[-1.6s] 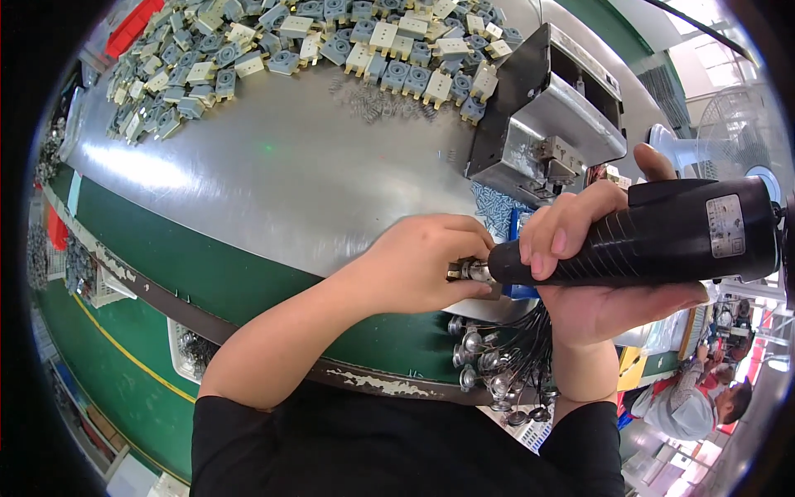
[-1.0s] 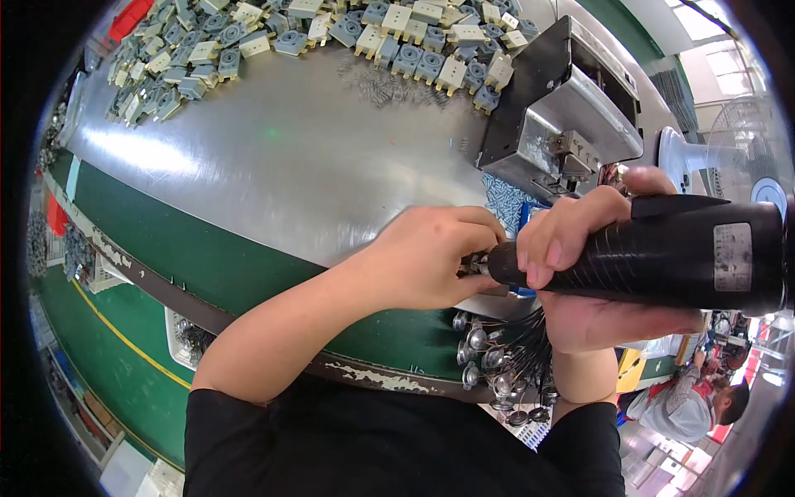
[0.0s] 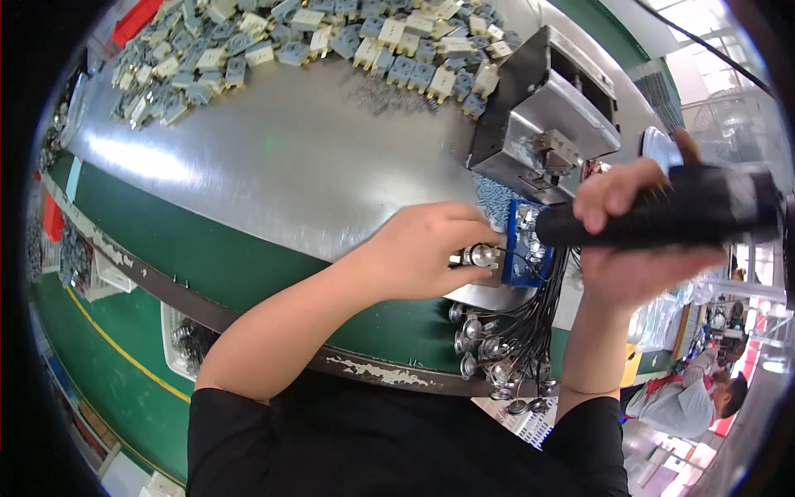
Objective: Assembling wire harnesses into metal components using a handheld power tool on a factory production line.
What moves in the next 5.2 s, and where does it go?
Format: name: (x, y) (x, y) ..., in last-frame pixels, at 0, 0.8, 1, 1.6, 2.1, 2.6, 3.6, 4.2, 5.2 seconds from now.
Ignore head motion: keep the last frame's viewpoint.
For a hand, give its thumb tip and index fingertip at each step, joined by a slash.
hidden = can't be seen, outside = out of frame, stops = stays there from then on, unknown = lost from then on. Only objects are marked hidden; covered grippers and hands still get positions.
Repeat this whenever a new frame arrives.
black electric screwdriver: (658, 211) (652, 171) stops
thermostat with metal capsule and black lead: (479, 256) (471, 264) (470, 260) (669, 217) hidden hidden hidden hidden hidden
round metal capsule with black lead: hidden hidden hidden hidden hidden (488, 332) (489, 330) (494, 325) (477, 263)
left hand: (481, 273)/(489, 246) (475, 276)/(478, 251) (472, 270)/(478, 248) (472, 293)/(471, 248) (485, 374)/(509, 344) (488, 357)/(513, 325) (495, 347)/(503, 321) (481, 360)/(490, 322) (478, 283)/(483, 260)
right hand: (729, 286)/(668, 117) (487, 291)/(490, 247) (481, 282)/(491, 247) (635, 220)/(672, 218) (578, 280)/(590, 261) (548, 334)/(561, 317) (507, 369)/(516, 349) (563, 283)/(572, 262) (507, 283)/(514, 266)

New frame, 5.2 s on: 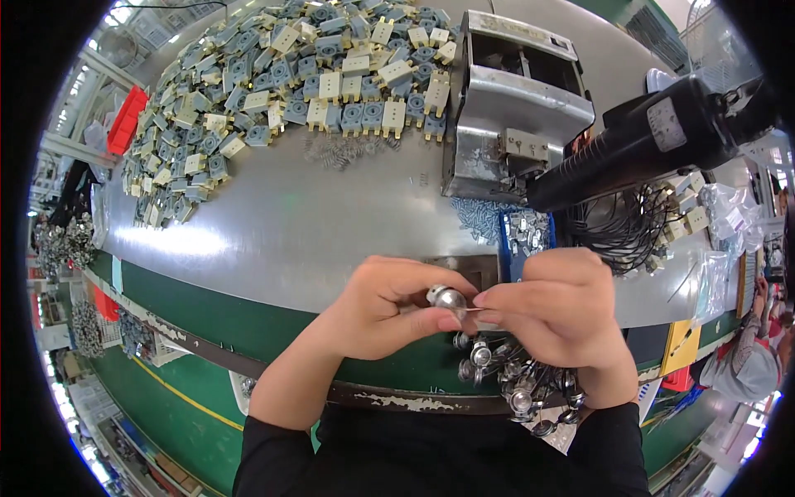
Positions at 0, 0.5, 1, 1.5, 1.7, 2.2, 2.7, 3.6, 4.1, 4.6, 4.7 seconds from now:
round metal capsule with black lead: (447, 302) (457, 314) (463, 341) (444, 287) (436, 261) (435, 261) (462, 239) (496, 211) (498, 219) (519, 213) (484, 230)
grey and cream thermostat body: hidden hidden hidden hidden hidden hidden hidden (357, 282) (422, 312) (468, 283) (469, 283)
left hand: (456, 320)/(462, 294) (458, 341)/(471, 307) (470, 367)/(471, 344) (441, 290)/(463, 277) (445, 273)/(451, 254) (430, 258)/(448, 271) (368, 225)/(360, 216) (362, 296)/(348, 264) (419, 320)/(427, 291) (464, 298)/(469, 285) (464, 297)/(469, 286)
right hand: (482, 318)/(480, 302) (467, 342)/(493, 326) (465, 353)/(489, 321) (497, 309)/(457, 277) (487, 299)/(451, 250) (481, 281)/(447, 245) (515, 307)/(504, 265) (527, 259)/(530, 240) (534, 246)/(535, 241) stops

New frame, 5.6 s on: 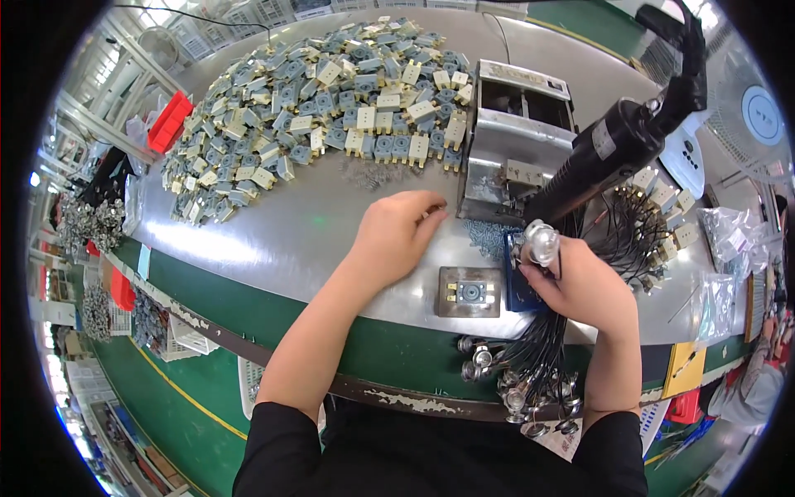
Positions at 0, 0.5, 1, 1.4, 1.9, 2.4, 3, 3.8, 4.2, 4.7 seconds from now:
round metal capsule with black lead: (539, 242) (513, 252) (472, 243) (458, 291) (478, 294) stops
left hand: (438, 217)/(441, 206) (466, 294)/(470, 280) (471, 309)/(474, 279) (464, 312)/(466, 271) (476, 307)/(477, 277) (476, 307)/(480, 282) stops
right hand: (527, 270)/(531, 260) (536, 291)/(520, 294) (507, 273)/(499, 255) (500, 293)/(491, 283) (511, 291)/(502, 280) (509, 295)/(502, 288) (510, 285)/(492, 272) (498, 281)/(484, 239) (501, 287)/(492, 249) (643, 153)/(583, 115)

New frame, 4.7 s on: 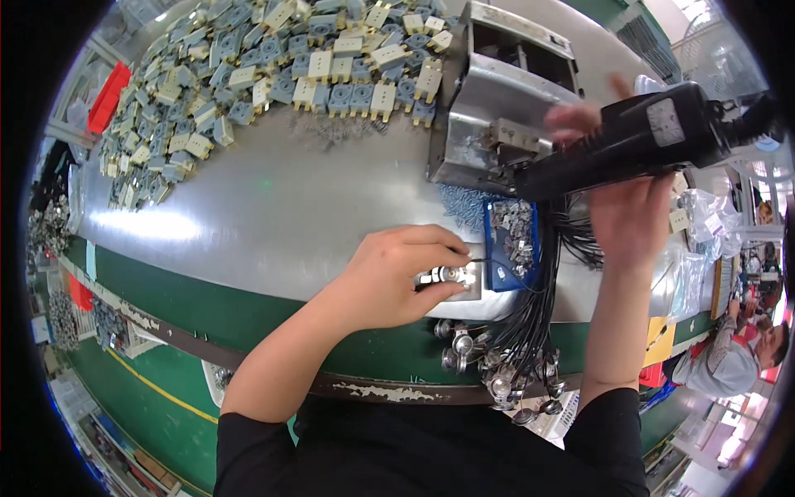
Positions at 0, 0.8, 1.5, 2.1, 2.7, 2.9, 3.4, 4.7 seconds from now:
black electric screwdriver: (621, 144) (637, 81) (631, 82) (608, 211) (584, 280) (581, 285) (639, 248) (629, 101)
right hand: (681, 148)/(599, 85) (719, 107)/(610, 30) (712, 113)/(603, 28) (732, 287)/(571, 88) (617, 332)/(559, 155) (569, 331)/(559, 182) (721, 340)/(643, 95) (710, 143)/(607, 48)

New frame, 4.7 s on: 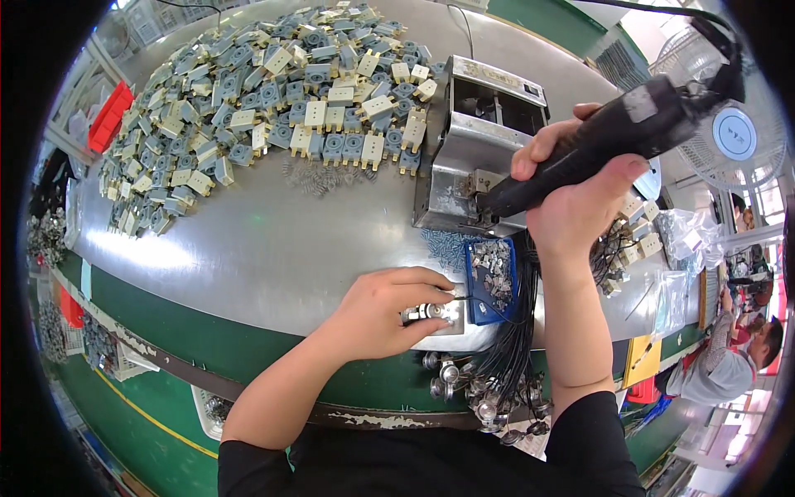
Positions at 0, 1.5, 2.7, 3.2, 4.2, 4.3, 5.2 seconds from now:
black electric screwdriver: (584, 149) (594, 146) (561, 271) (549, 294) (573, 174) stops
round metal capsule with black lead: (432, 311) (437, 309) (432, 305) (432, 307) (407, 317) (408, 315) (418, 336)
grey and cream thermostat body: (424, 312) (427, 312) (419, 310) (419, 311) (402, 318) (402, 316) (409, 339)
left hand: (438, 326)/(445, 302) (440, 327)/(444, 301) (448, 323)/(439, 300) (442, 323)/(442, 301) (412, 322)/(415, 308) (410, 318)/(412, 304) (418, 342)/(393, 302)
right hand: (658, 177)/(571, 94) (665, 168)/(575, 84) (619, 368)/(480, 194) (627, 388)/(488, 157) (446, 307)/(485, 232) (447, 310)/(479, 239) (454, 343)/(449, 319)

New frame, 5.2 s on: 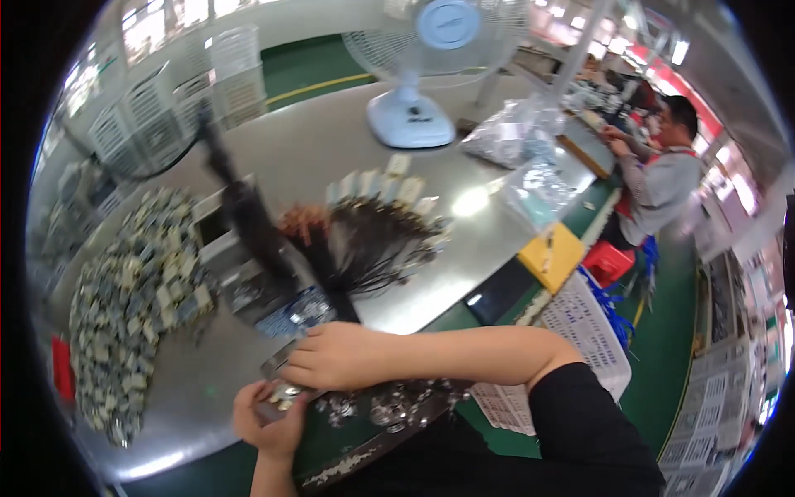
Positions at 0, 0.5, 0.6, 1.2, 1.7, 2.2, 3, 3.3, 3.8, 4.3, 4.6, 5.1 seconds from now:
grey and cream thermostat body: (282, 398) (372, 181) (363, 178) (329, 198) hidden hidden hidden hidden hidden hidden hidden hidden
round metal capsule with black lead: hidden hidden hidden (338, 412) (332, 405) (245, 391) (237, 400) (270, 418) hidden hidden hidden (265, 405)
left hand: (301, 397)/(259, 381) (369, 420)/(346, 388) (366, 413)/(343, 384) (352, 406)/(346, 384) (349, 403)/(336, 374) (240, 391)/(242, 374) (255, 405)/(246, 395) (301, 433)/(278, 414) (360, 445)/(336, 433) (382, 441)/(362, 431) (370, 439)/(346, 427) (283, 400)/(260, 393)
right hand: (312, 382)/(294, 369) (358, 188)/(379, 154) (364, 187)/(380, 157) (361, 283)/(353, 279) (372, 325)/(362, 325) (305, 358)/(303, 344) (325, 370)/(319, 360) (337, 285)/(335, 264) (338, 278)/(341, 262) (320, 260)/(323, 239) (335, 248)/(338, 238) (302, 389)/(289, 380)

